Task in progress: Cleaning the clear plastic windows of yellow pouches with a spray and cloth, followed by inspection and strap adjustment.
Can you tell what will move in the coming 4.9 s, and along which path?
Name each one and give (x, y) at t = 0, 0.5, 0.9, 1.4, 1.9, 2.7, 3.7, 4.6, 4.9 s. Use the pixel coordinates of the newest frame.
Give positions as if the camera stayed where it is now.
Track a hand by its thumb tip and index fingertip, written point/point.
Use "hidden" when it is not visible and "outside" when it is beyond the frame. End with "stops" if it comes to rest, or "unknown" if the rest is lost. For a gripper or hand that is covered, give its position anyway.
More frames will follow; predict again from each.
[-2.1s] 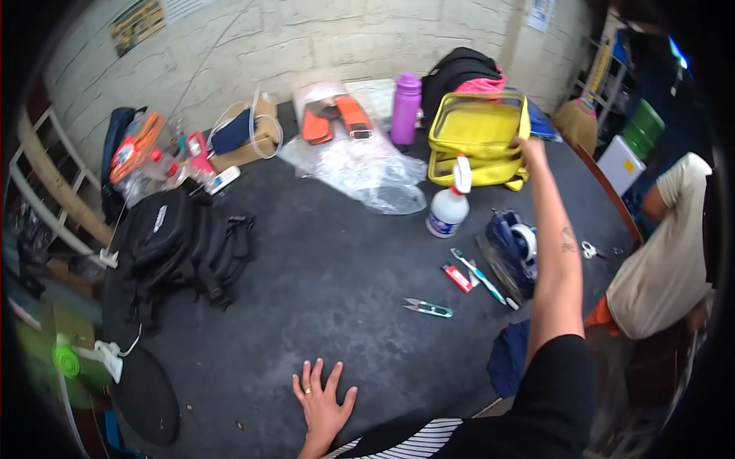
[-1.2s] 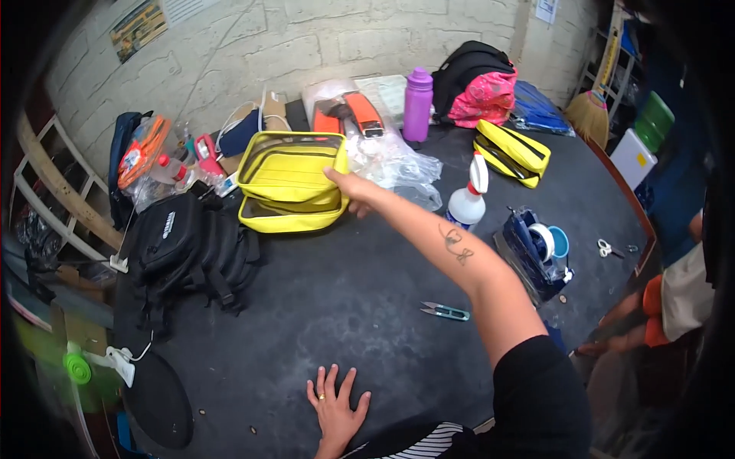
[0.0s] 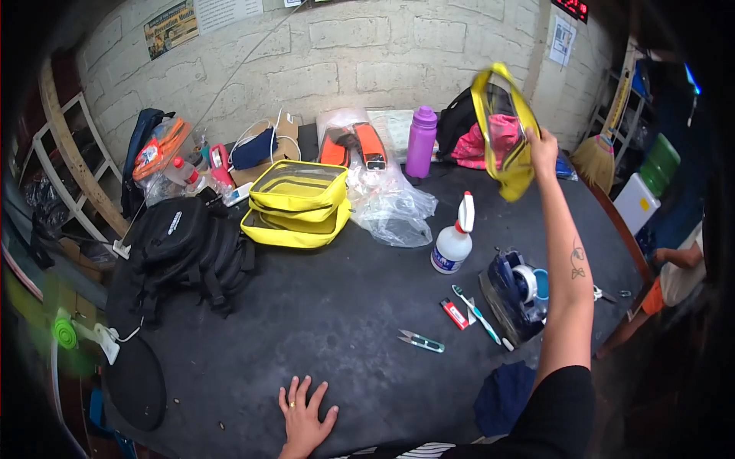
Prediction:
yellow pouch with clear window: (505, 132) (319, 322) (301, 371) (307, 407) (276, 407) (297, 414) (275, 414) stops
teal thread snips: (421, 341) (421, 341) (421, 341) (421, 341) (421, 341) (421, 341) (409, 390) (412, 371) (413, 360)
left hand: (336, 411)/(325, 388) (284, 387)/(268, 365) (263, 356)/(251, 338) (292, 393)/(275, 367) (343, 444)/(344, 438) (379, 411)/(383, 397) (379, 390)/(380, 389) (374, 384)/(373, 385) (364, 372)/(365, 376)
right hand: (525, 129)/(527, 130) (399, 318)/(384, 320) (375, 365)/(381, 346) (382, 375)/(406, 327) (356, 346)/(369, 318) (415, 378)/(416, 361) (413, 396)/(412, 382) (396, 376)/(406, 362) (395, 370)/(395, 368)

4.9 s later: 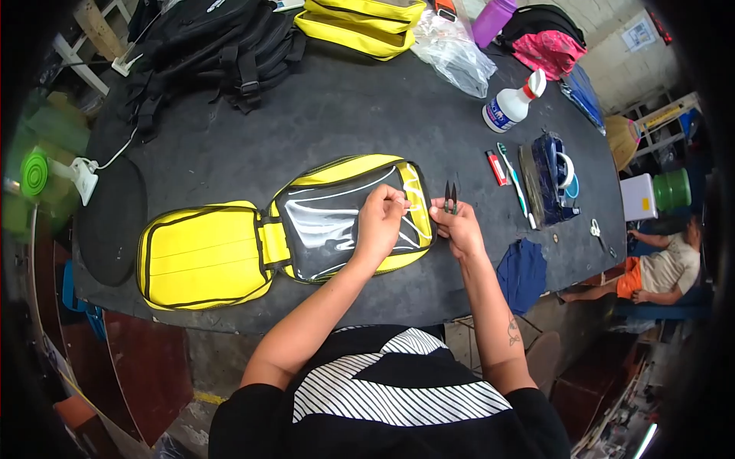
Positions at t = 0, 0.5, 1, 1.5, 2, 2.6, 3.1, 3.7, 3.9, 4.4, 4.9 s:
yellow pouch with clear window: (289, 232) (284, 234) (327, 204) (367, 194) (374, 157) (378, 142) (433, 222) (366, 234) (369, 238) (373, 230) (398, 232)
teal thread snips: (450, 200) (480, 202) (504, 212) (510, 173) (515, 151) (520, 117) (490, 123) (452, 187) (469, 198) (477, 203) (486, 201)
left hand: (399, 199)/(399, 203) (455, 283)/(490, 255) (429, 297)/(449, 294) (452, 291)/(469, 295) (436, 184)/(442, 153) (404, 92)/(396, 64) (365, 106)/(357, 114) (361, 134)/(359, 132) (350, 146)/(351, 150) (266, 130)/(277, 145) (330, 136)/(337, 142)
right hand: (429, 206)/(428, 205) (472, 199)/(471, 195) (490, 208)/(507, 196) (521, 201)/(499, 164) (488, 156)/(489, 120) (471, 108)/(492, 85) (470, 113)/(469, 136) (432, 178)/(424, 186) (452, 190)/(441, 192) (482, 167)/(466, 195) (511, 151)/(453, 163)

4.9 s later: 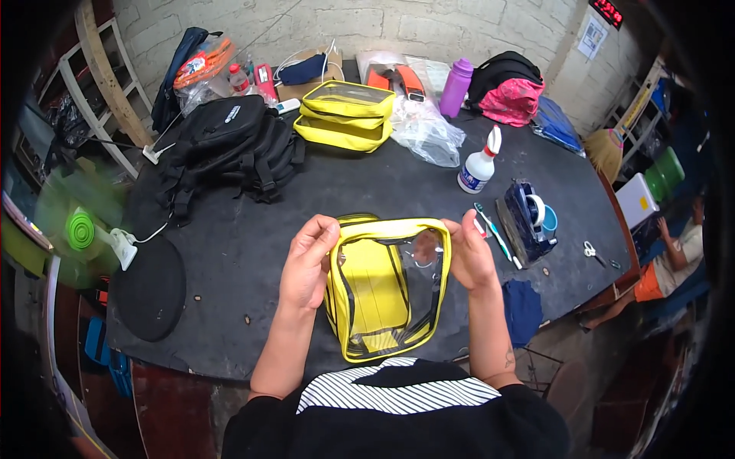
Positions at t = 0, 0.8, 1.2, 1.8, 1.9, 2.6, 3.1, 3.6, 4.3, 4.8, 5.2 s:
yellow pouch with clear window: (386, 287) (367, 308) (367, 304) (394, 305) (399, 305) (406, 296) (408, 297) (411, 286) (420, 242) (413, 224) (413, 225)
left hand: (330, 225)/(335, 229) (379, 288)/(391, 302) (384, 310)/(406, 285) (428, 282)/(415, 295) (450, 296)/(433, 310) (433, 254)/(434, 279) (432, 251)/(424, 270) (408, 200)/(416, 215) (430, 206)/(434, 216) (412, 231)/(411, 245) (397, 232)/(399, 218)
right hand: (469, 210)/(424, 230) (452, 289)/(413, 304) (415, 261)/(414, 278) (479, 270)/(468, 289) (485, 293)/(465, 309) (445, 318)/(411, 289) (450, 319)/(408, 286) (459, 244)/(429, 251) (501, 205)/(487, 212) (493, 203)/(485, 207) (501, 258)/(522, 237)

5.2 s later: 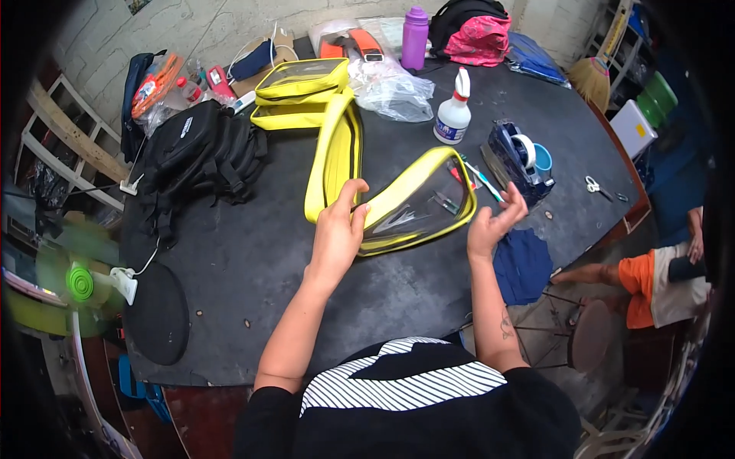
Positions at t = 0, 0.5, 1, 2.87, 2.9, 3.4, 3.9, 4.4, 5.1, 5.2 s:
yellow pouch with clear window: (381, 195) (391, 204) (396, 212) (381, 187) (381, 186) (377, 178) (375, 203) (330, 198) (364, 194) (368, 198)
left hand: (366, 206)/(364, 190) (415, 222)/(395, 225) (392, 212)/(381, 222) (322, 141)/(327, 158) (320, 142)/(322, 161) (382, 187)/(366, 164) (364, 160)/(356, 189) (234, 139)/(269, 141) (338, 154)/(317, 136) (339, 151)/(320, 137)
right hand: (492, 210)/(510, 184) (433, 226)/(457, 220) (482, 215)/(486, 205) (426, 163)/(437, 120) (432, 166)/(448, 126) (420, 181)/(444, 149) (436, 176)/(442, 168) (390, 224)/(387, 178) (393, 181)/(384, 150) (396, 175)/(391, 145)

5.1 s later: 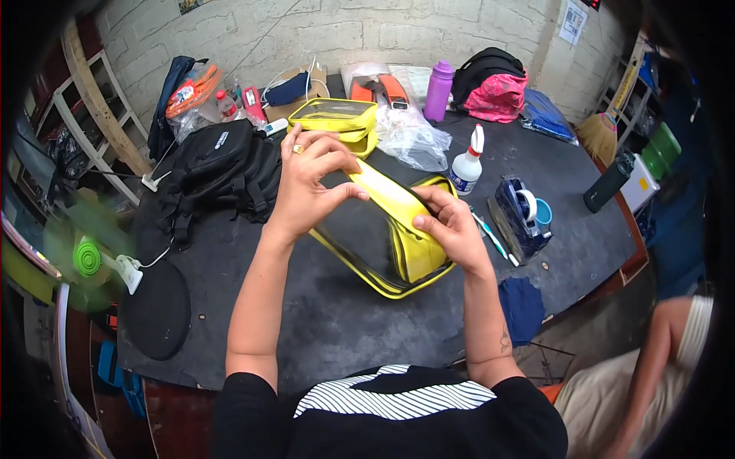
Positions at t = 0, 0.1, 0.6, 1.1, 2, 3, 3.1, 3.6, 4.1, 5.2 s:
yellow pouch with clear window: (385, 229) (387, 234) (397, 222) (411, 224) (394, 201) (383, 223) (384, 223) (382, 225) (377, 227) (376, 227)
left hand: (367, 192)/(352, 173) (367, 190)/(353, 175) (344, 151)/(335, 152) (386, 198)/(362, 204) (336, 205)/(355, 203) (354, 209)/(350, 211) (353, 206)/(348, 205) (351, 197)/(344, 200) (334, 184)/(343, 191) (293, 181)/(335, 179)
right hand: (411, 221)/(406, 194) (414, 217)/(412, 191) (383, 242)/(389, 217) (413, 193)/(428, 201) (443, 180)/(416, 168) (436, 183)/(427, 193) (438, 183)/(429, 194) (400, 224)/(423, 222) (391, 231)/(413, 224) (439, 191)/(415, 191)

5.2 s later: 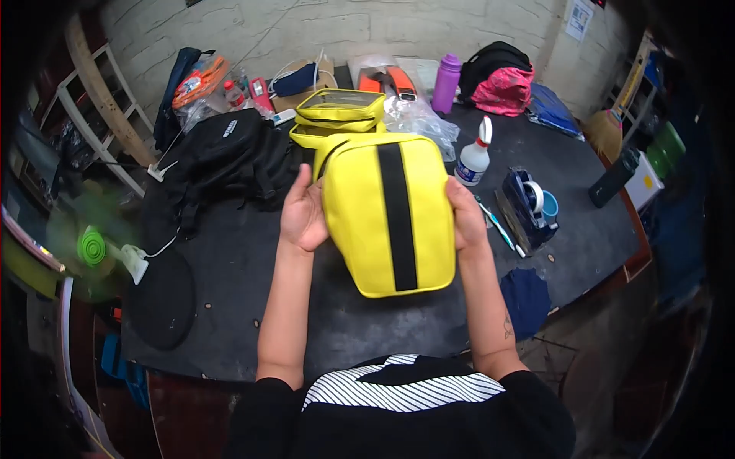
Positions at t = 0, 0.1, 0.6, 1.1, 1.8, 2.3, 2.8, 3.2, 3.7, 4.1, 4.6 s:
yellow pouch with clear window: (387, 213) (394, 214) (401, 170) (403, 178) (364, 207) (363, 206) (367, 206) (363, 206) stops
teal thread snips: (469, 243) (469, 243) (469, 243) (469, 243) (469, 243) (469, 243) (459, 238) (430, 225) (366, 220) (366, 223) (376, 207)
left hand: (305, 166)/(347, 165) (329, 164)/(355, 162) (371, 159)/(389, 156) (390, 170)/(386, 170) (375, 197)/(367, 192) (376, 200)/(371, 197) (375, 214)/(378, 206) (350, 216)/(352, 212) (345, 216)/(349, 222) (346, 216)/(351, 223) (372, 234)/(354, 210)
right hand: (450, 179)/(425, 179) (453, 173)/(430, 171) (450, 141)/(434, 140) (453, 171)/(457, 171) (433, 186)/(426, 198) (384, 217)/(386, 218) (457, 240)/(463, 235) (422, 222)/(428, 215) (368, 230)/(370, 221) (370, 231)/(372, 224) (378, 211)/(384, 211)

